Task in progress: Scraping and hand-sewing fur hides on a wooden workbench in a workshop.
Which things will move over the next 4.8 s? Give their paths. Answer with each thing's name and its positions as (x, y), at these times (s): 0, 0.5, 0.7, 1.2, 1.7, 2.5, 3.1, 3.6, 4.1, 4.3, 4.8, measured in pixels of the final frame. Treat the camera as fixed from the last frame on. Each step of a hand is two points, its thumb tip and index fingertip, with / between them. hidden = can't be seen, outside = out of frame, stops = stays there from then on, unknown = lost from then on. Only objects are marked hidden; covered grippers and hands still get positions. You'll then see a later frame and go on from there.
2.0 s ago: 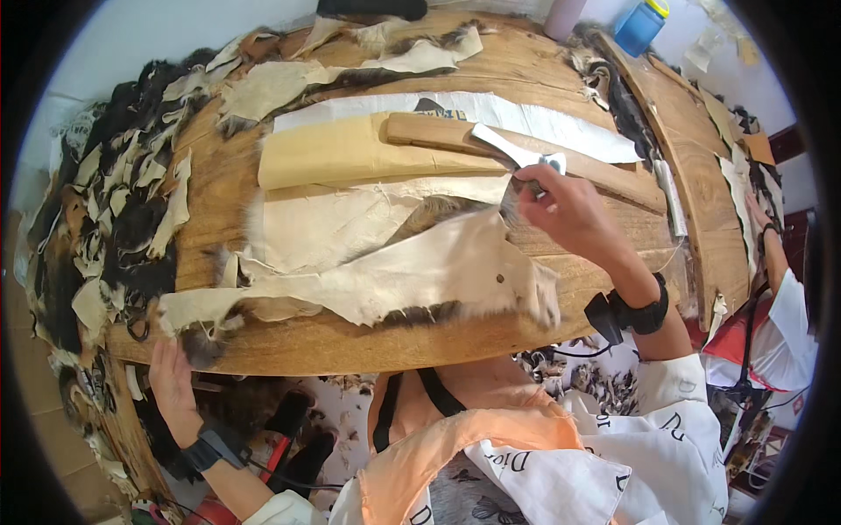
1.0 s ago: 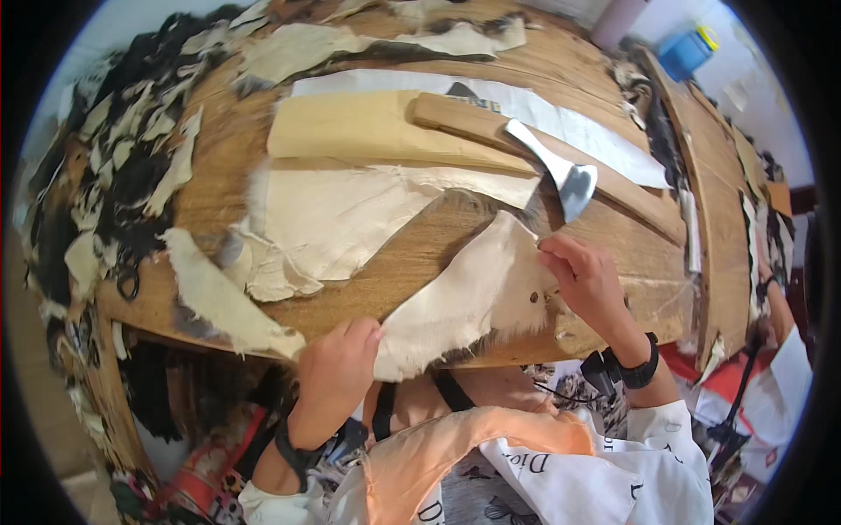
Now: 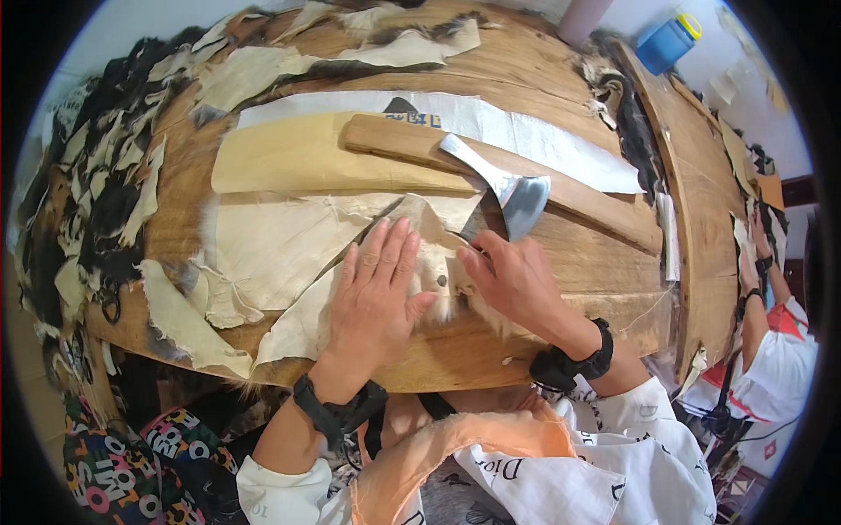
metal scraper with fan-shaped blade: (503, 185) (503, 185) (503, 185) (501, 171) (461, 334) (388, 269) (384, 263) (407, 263) (427, 269) (430, 266) (431, 260)
long cream fur hide with a dark spot: (388, 278) (413, 268) (408, 269) (372, 281) (372, 281) (353, 285) (347, 286) (351, 280) (361, 265) (365, 264) (397, 268)
small dark fur scrap: hidden hidden hidden hidden hidden hidden hidden hidden hidden (470, 231) (583, 299)
left hand: (431, 296)/(411, 237) (419, 300)/(406, 241) (417, 299)/(403, 238) (426, 296)/(409, 237) (486, 294)/(469, 245) (423, 251)/(396, 246) (428, 250)/(381, 241) (444, 264)/(401, 246) (468, 278)/(427, 249) (470, 278)/(423, 245) (470, 268)/(427, 240)
right hand: (466, 253)/(483, 261) (489, 269)/(506, 279) (521, 263)/(539, 262) (502, 182)/(502, 155) (467, 311)/(449, 301) (399, 214)/(399, 207) (405, 215)/(403, 212) (396, 214)/(395, 209) (438, 214)/(435, 208) (463, 218)/(461, 213) (605, 285)/(590, 273)

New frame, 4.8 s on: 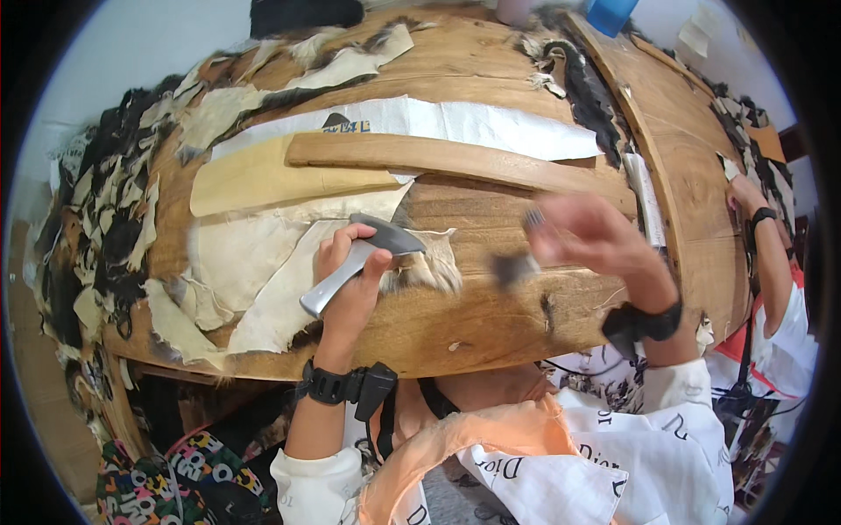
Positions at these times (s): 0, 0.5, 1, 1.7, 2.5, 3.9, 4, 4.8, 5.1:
metal scraper with fan-shaped blade: (361, 252) (463, 268) (514, 233) (536, 236) stops
long cream fur hide with a dark spot: (307, 269) (307, 269) (307, 269) (307, 269) (307, 269) (334, 266) (333, 266) (339, 262) (344, 260)
needle with white thread: hidden hidden (632, 285) (632, 285) (639, 281) (365, 225) (363, 226) (366, 208) (371, 210)
left hand: (397, 254)/(366, 237) (485, 301)/(481, 251) (337, 225)/(348, 212) (349, 200)/(356, 179) (279, 234)/(281, 224) (350, 236)/(351, 220) (349, 236)/(350, 220) (353, 228)/(353, 221) (354, 226)/(354, 219)
right hand: (532, 250)/(519, 241) (451, 289)/(437, 252) (505, 249)/(504, 219) (686, 346)/(706, 323) (669, 243)/(666, 237) (377, 228)/(373, 216) (375, 231)/(372, 215) (373, 210)/(366, 196) (385, 209)/(381, 200)

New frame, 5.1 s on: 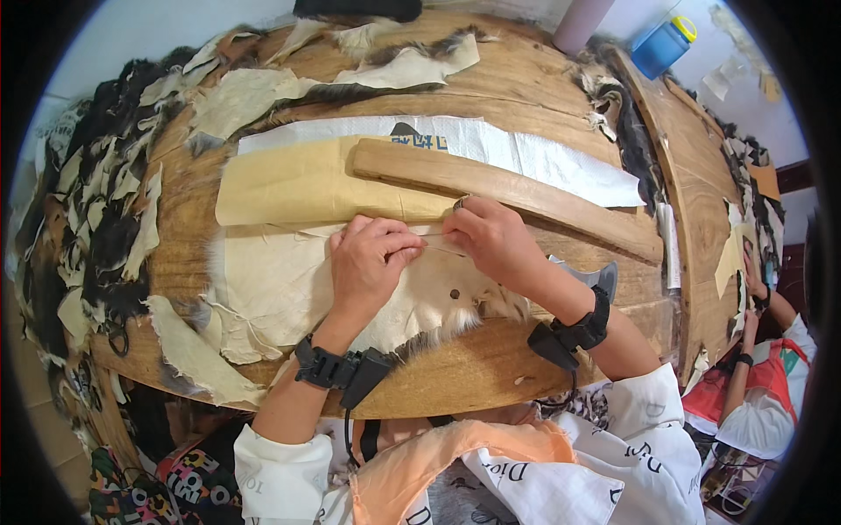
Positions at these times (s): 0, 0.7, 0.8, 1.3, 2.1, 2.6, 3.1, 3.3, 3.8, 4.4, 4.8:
needle with white thread: (432, 236) (430, 241) (432, 242) (422, 236) (419, 241) (422, 303) (427, 307) (422, 263) (429, 260) (412, 267) (437, 328)
left hand: (414, 252)/(415, 245) (414, 252)/(414, 245) (413, 252)/(414, 244) (406, 250)/(412, 245) (409, 246)/(414, 238) (414, 258)/(416, 253) (413, 259)/(416, 250) (436, 289)/(439, 270) (415, 250)/(414, 248) (427, 284)/(430, 270) (408, 251)/(408, 246)
right hand: (453, 239)/(451, 229) (451, 243)/(450, 241) (453, 241)/(452, 237) (439, 235)/(444, 227) (441, 269)/(426, 247) (456, 349)/(439, 331) (456, 343)/(443, 343) (453, 246)/(451, 237) (454, 277)/(456, 274) (448, 274)/(438, 263) (477, 342)/(461, 342)

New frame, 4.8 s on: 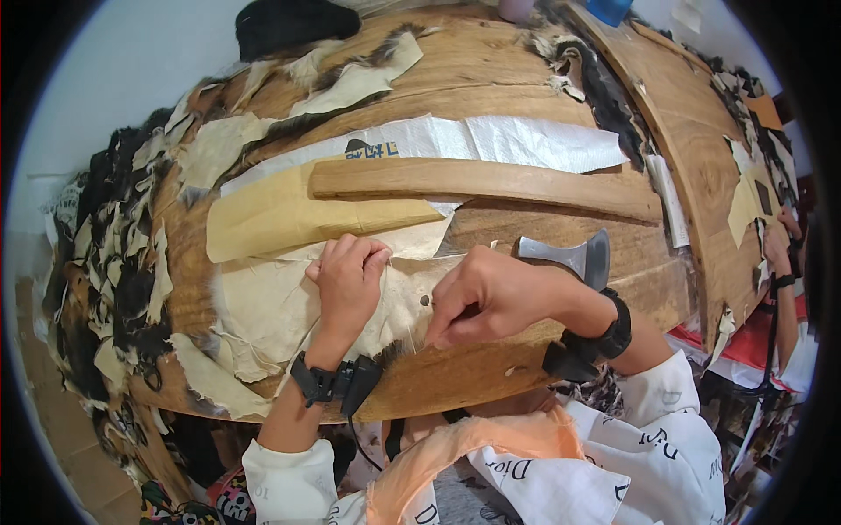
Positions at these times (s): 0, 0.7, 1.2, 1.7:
long cream fur hide with a dark spot: (392, 302) (396, 294) (415, 300) (415, 300)
needle with white thread: (413, 328) (464, 276) (480, 227) (395, 287)
left hand: (387, 257)/(387, 252) (380, 246)/(376, 240) (441, 237)/(434, 240) (394, 308)/(389, 297)
right hand: (450, 338)/(432, 340) (491, 275)/(483, 274) (500, 214)/(504, 225) (400, 281)/(402, 284)

